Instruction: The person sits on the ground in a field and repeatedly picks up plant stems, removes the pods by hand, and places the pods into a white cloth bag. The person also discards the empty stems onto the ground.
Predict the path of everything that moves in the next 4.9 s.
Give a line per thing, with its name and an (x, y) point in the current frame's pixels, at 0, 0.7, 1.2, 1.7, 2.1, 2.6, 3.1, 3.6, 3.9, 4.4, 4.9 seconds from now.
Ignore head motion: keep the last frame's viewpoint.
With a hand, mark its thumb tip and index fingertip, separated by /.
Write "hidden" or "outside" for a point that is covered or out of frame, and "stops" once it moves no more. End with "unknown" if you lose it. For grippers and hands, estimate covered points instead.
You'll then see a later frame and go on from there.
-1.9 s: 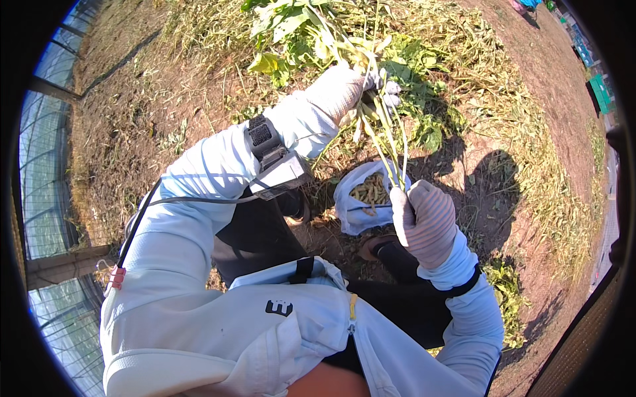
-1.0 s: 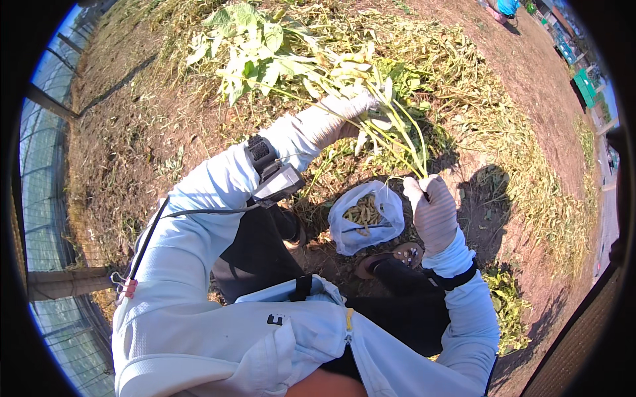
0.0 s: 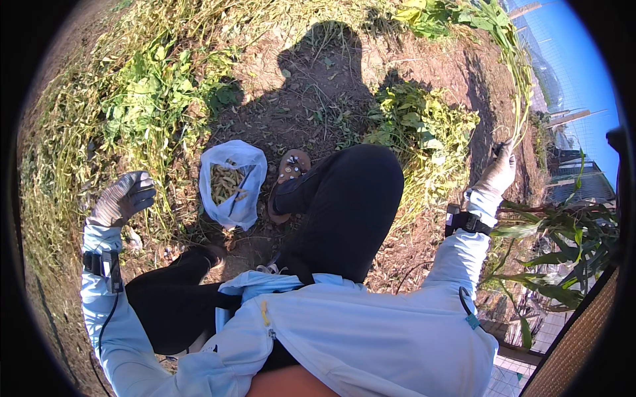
leafy soybean plant: (502, 40) (421, 145) (413, 115) stops
small yellowish soybean pod: hidden hidden hidden hidden (190, 198) (192, 205) (193, 212) (195, 219) (200, 218) (200, 212) (192, 201)
left hand: (127, 177)/(142, 175) (125, 182)/(140, 179) (147, 181)/(162, 175) (168, 200)/(191, 211) (181, 212)/(183, 208) (190, 218)/(182, 218) (191, 231)/(182, 223) (177, 215)/(190, 209) (181, 219)/(192, 216) (179, 205)/(188, 229) (180, 217)/(183, 203)
right hand: (510, 141)/(500, 145) (395, 192)/(385, 200) (440, 146)/(428, 147) (185, 222)/(177, 212) (193, 217)/(190, 194) (198, 230)/(184, 209) (209, 233)/(198, 215) (217, 209)/(206, 203) (214, 209)/(209, 201) (214, 207)/(219, 200) (209, 232)/(216, 198)

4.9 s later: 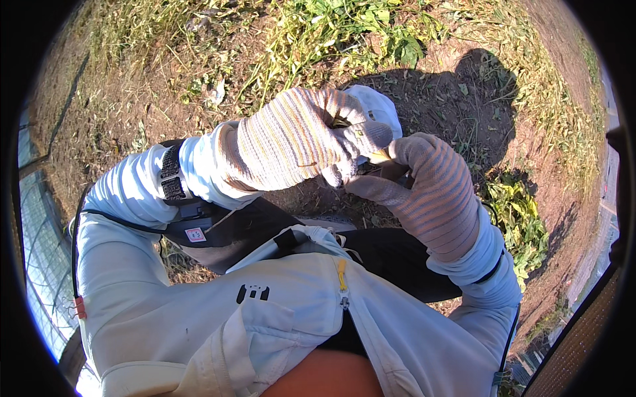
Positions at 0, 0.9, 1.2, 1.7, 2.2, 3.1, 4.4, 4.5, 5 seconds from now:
soybean plant with thin green stems: hidden hidden hidden hidden (301, 44) outside (458, 36) stops
small yellowish soybean pod: (381, 153) (380, 141) (393, 144) hidden hidden hidden hidden hidden hidden
left hand: (364, 162)/(370, 146) (373, 137)/(379, 136) (344, 77)/(347, 60) (287, 41)/(281, 40) (298, 87)/(273, 84) outside (337, 104)/(338, 93) (336, 104)/(337, 93) (332, 104)/(335, 94)
right hand: (361, 193)/(400, 172) (375, 158)/(391, 158) (394, 154)/(407, 152) (394, 161)/(401, 155) (405, 170)/(412, 164) (392, 177)/(393, 164) (502, 84)/(486, 84) (503, 85)/(486, 86) (498, 91)/(487, 99)

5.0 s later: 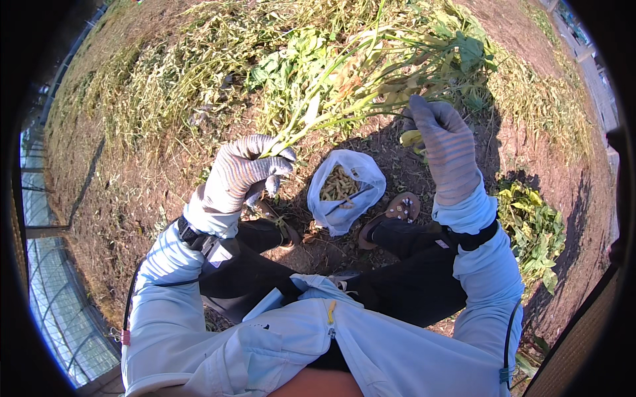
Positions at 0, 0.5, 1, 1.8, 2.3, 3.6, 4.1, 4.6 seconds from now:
soybean plant with thin green stems: (383, 77) (386, 88) (415, 126) (437, 105) (504, 94) (510, 219) stops
left hand: (286, 165)/(289, 158) (279, 157)/(287, 139) (279, 179)/(315, 154) (309, 185)/(345, 156) (316, 268)/(345, 286) (308, 202)/(344, 200) (321, 208)/(345, 201) (238, 101)/(252, 90)
right hand: (413, 106)/(412, 117) (379, 135)/(406, 112) (365, 176)/(353, 144) (390, 178)/(358, 153) (524, 96)/(518, 88) (517, 253)/(539, 269) (491, 247)/(483, 254) (480, 244)/(485, 257)

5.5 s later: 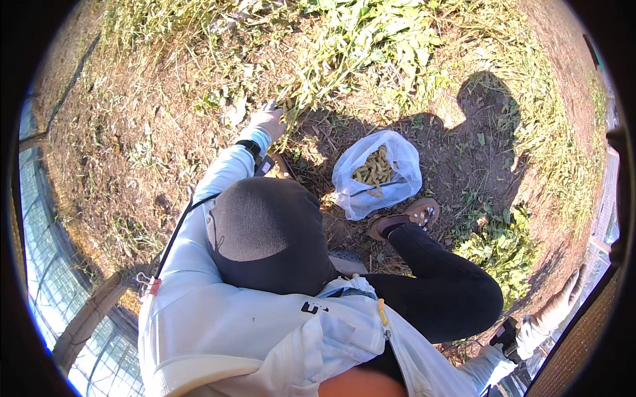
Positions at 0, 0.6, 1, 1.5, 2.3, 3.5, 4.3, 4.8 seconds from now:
bunch of soybean stems with roots: (333, 60) (330, 61) (335, 32) (378, 27) (366, 44) (376, 108) (428, 107) (447, 104)
left hand: (285, 125)/(280, 109) (285, 120)/(289, 115) (267, 72)/(282, 66) (327, 5)/(366, 34) (315, 123)/(372, 132) (404, 209)/(355, 197) (409, 169)/(393, 179) (413, 228)/(434, 179)
right hand: (574, 274)/(580, 264) (463, 216)/(468, 197) outside outside (371, 185)/(362, 212) (407, 164)/(389, 168) (437, 186)/(431, 168) (445, 223)/(458, 190)

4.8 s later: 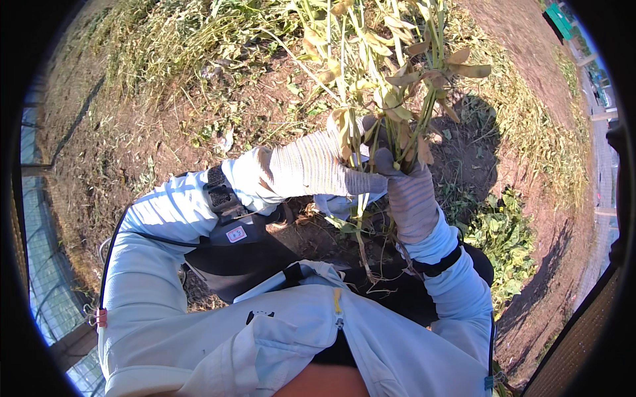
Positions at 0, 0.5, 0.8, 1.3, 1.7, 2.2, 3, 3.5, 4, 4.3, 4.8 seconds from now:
bunch of soybean stems with roots: (383, 94) (373, 96) (371, 100) (367, 109) (359, 106) (345, 103) (343, 120) (339, 128) (335, 128) (323, 103) (322, 96)
left hand: (354, 175)/(366, 139) (347, 184)/(369, 131) (346, 184)/(380, 134) (350, 174)/(380, 139) (347, 122)/(368, 134) (346, 146)/(348, 139) (341, 169)/(338, 160) (340, 171)/(334, 162) (343, 161)/(334, 155) (321, 107)/(327, 111) (322, 103)/(323, 108)
right hand: (376, 161)/(378, 132) (369, 162)/(371, 141) (374, 165)/(375, 139) (368, 165)/(363, 147) (353, 170)/(347, 149) (361, 164)/(389, 120) (345, 174)/(349, 166) (343, 188)/(343, 175) (348, 192)/(340, 166) (364, 184)/(369, 172) (471, 129)/(469, 125)

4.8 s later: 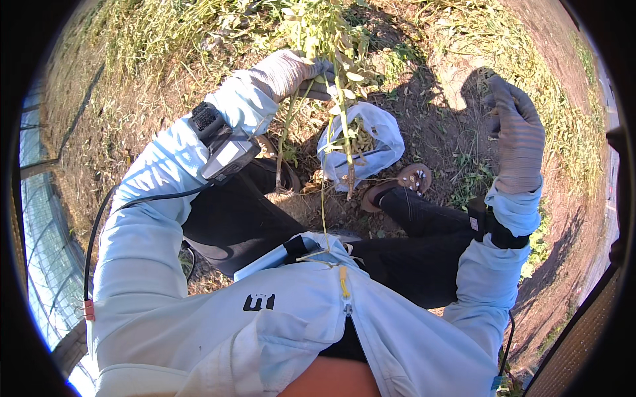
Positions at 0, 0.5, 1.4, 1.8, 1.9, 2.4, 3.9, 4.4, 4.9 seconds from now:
bunch of soybean stems with roots: (323, 55) (319, 72) (320, 77) (331, 80) (334, 79) (337, 85) (299, 65) (314, 65) (330, 73)
left hand: (323, 61)/(325, 67) (317, 65)/(319, 72) (321, 62)/(322, 71) (327, 72)/(326, 82) (322, 78)/(319, 85) (336, 96)/(327, 94) (301, 44)/(302, 48) (311, 62)/(316, 50) (317, 62)/(321, 58)
right hand: (490, 91)/(487, 88) (377, 128)/(377, 143) (382, 121)/(380, 132) (376, 109)/(360, 105) (363, 112)/(358, 109) (343, 155)/(342, 129) (391, 120)/(391, 123) (388, 120)/(384, 129) (368, 109)/(363, 138)

